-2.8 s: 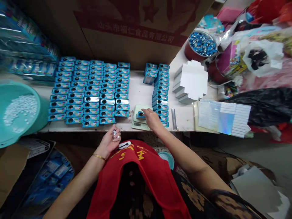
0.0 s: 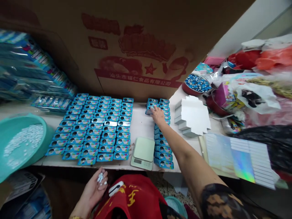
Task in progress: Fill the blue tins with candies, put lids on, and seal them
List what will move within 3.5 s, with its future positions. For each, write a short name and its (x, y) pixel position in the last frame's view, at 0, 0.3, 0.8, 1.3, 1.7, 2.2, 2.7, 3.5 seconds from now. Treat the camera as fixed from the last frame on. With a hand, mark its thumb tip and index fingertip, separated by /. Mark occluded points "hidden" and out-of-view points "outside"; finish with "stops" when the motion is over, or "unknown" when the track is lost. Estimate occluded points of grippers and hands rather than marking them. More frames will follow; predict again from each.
blue candy tin: (150, 111) (150, 115) (147, 149) stops
handful of white candies: (101, 179) (105, 177) (119, 170) hidden hidden hidden hidden hidden
left hand: (104, 168)/(103, 171) (107, 168)/(106, 171) (122, 158)/(123, 162) (133, 178)/(134, 178) (117, 168)/(118, 171) (116, 170)/(118, 173) (117, 169)/(123, 170) (144, 152)/(147, 152)
right hand: (152, 114)/(151, 109) (152, 116)/(150, 116) (138, 157)/(135, 156) unknown

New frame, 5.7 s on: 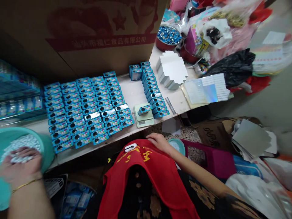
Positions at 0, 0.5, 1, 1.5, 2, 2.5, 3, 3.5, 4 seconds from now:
blue candy tin: (145, 109) (145, 109) (145, 109) (145, 109) (145, 109) (145, 109) (138, 96) (123, 79) (123, 78)
handful of white candies: (21, 158) (133, 135) (142, 131) (140, 126) (140, 137) (140, 138) (133, 140) (127, 145) (131, 141)
left hand: (15, 157)/(30, 155) (132, 128)/(133, 126) (141, 125)/(141, 123) (139, 120)/(140, 117) (140, 132)/(140, 128) (140, 133)/(140, 130) (132, 135)/(132, 131) (126, 139)/(124, 137) (130, 135)/(129, 133)
right hand: (149, 139)/(145, 139) (137, 132)/(134, 133) (144, 126)/(141, 127) (147, 111)/(144, 112) (145, 136)/(144, 136) (146, 137)/(144, 138) (141, 97)/(138, 92) (130, 75)/(126, 72) (140, 76)/(138, 78)

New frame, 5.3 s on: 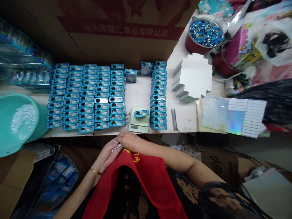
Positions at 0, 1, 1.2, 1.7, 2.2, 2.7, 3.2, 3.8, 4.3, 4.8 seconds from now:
blue candy tin: (142, 114) (136, 95) (129, 79) stops
blue candy tin: (146, 68) (146, 68) (146, 68) (145, 68) (142, 103) (139, 116) stops
handful of white candies: (116, 147) (115, 140) (111, 141) (112, 141) (116, 138) (117, 142) (118, 143) (127, 136) (129, 127) (131, 142)
left hand: (119, 141)/(121, 135) (117, 136)/(118, 129) (113, 137)/(112, 130) (114, 137)/(113, 131) (117, 134)/(119, 129) (118, 139)/(121, 133) (121, 142)/(122, 134) (132, 136)/(134, 128) (132, 126)/(133, 120) (135, 143)/(138, 135)
right hand: (119, 143)/(118, 143) (138, 97)/(136, 91) (131, 81)/(130, 77) (148, 68)/(147, 64) (148, 104)/(143, 99) (144, 122)/(141, 115) (153, 116)/(150, 112) (132, 134)/(130, 134) (135, 124)/(134, 124) (135, 145)/(132, 143)

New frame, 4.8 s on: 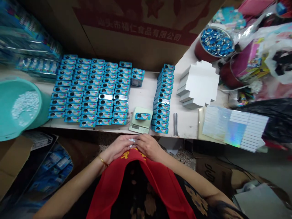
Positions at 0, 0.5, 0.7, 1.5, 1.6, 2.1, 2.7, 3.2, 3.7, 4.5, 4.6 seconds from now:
blue candy tin: (142, 116) (142, 116) (142, 116) (139, 103) (140, 103) (139, 108) (139, 86) (136, 87) stops
handful of white candies: (132, 142) (130, 145) (127, 143) (116, 136) (117, 136) (119, 135) (119, 134) (117, 131) (116, 131) (111, 138) (113, 137)
left hand: (136, 143)/(140, 136) (133, 143)/(136, 136) (129, 137)/(132, 134) (119, 131)/(121, 130) (120, 130)/(121, 129) (123, 129)/(123, 128) (121, 128)/(122, 127) (120, 126)/(120, 125) (120, 124)/(121, 124) (116, 132)/(117, 130) (116, 131)/(117, 130)
right hand: (136, 145)/(133, 142) (140, 138)/(137, 137) (137, 133)/(136, 125) (138, 102)/(140, 95) (138, 100)/(142, 95) (143, 103)/(143, 102) (144, 86)/(141, 85) (149, 78)/(146, 77) unknown

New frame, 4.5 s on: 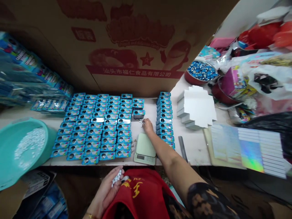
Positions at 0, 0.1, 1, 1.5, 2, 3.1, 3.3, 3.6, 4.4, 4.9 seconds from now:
few small white candies: (142, 123) (143, 124) (141, 125) (141, 125) (135, 124) (143, 125) (144, 122) hidden hidden hidden
right hand: (145, 124)/(143, 122) (146, 124)/(143, 122) (134, 109)/(133, 109) (134, 110)/(131, 110) (139, 125)/(134, 124) (144, 126)/(141, 125) (143, 122)/(141, 121) (137, 113)/(134, 114) (143, 123)/(140, 123) (141, 115)/(139, 111)

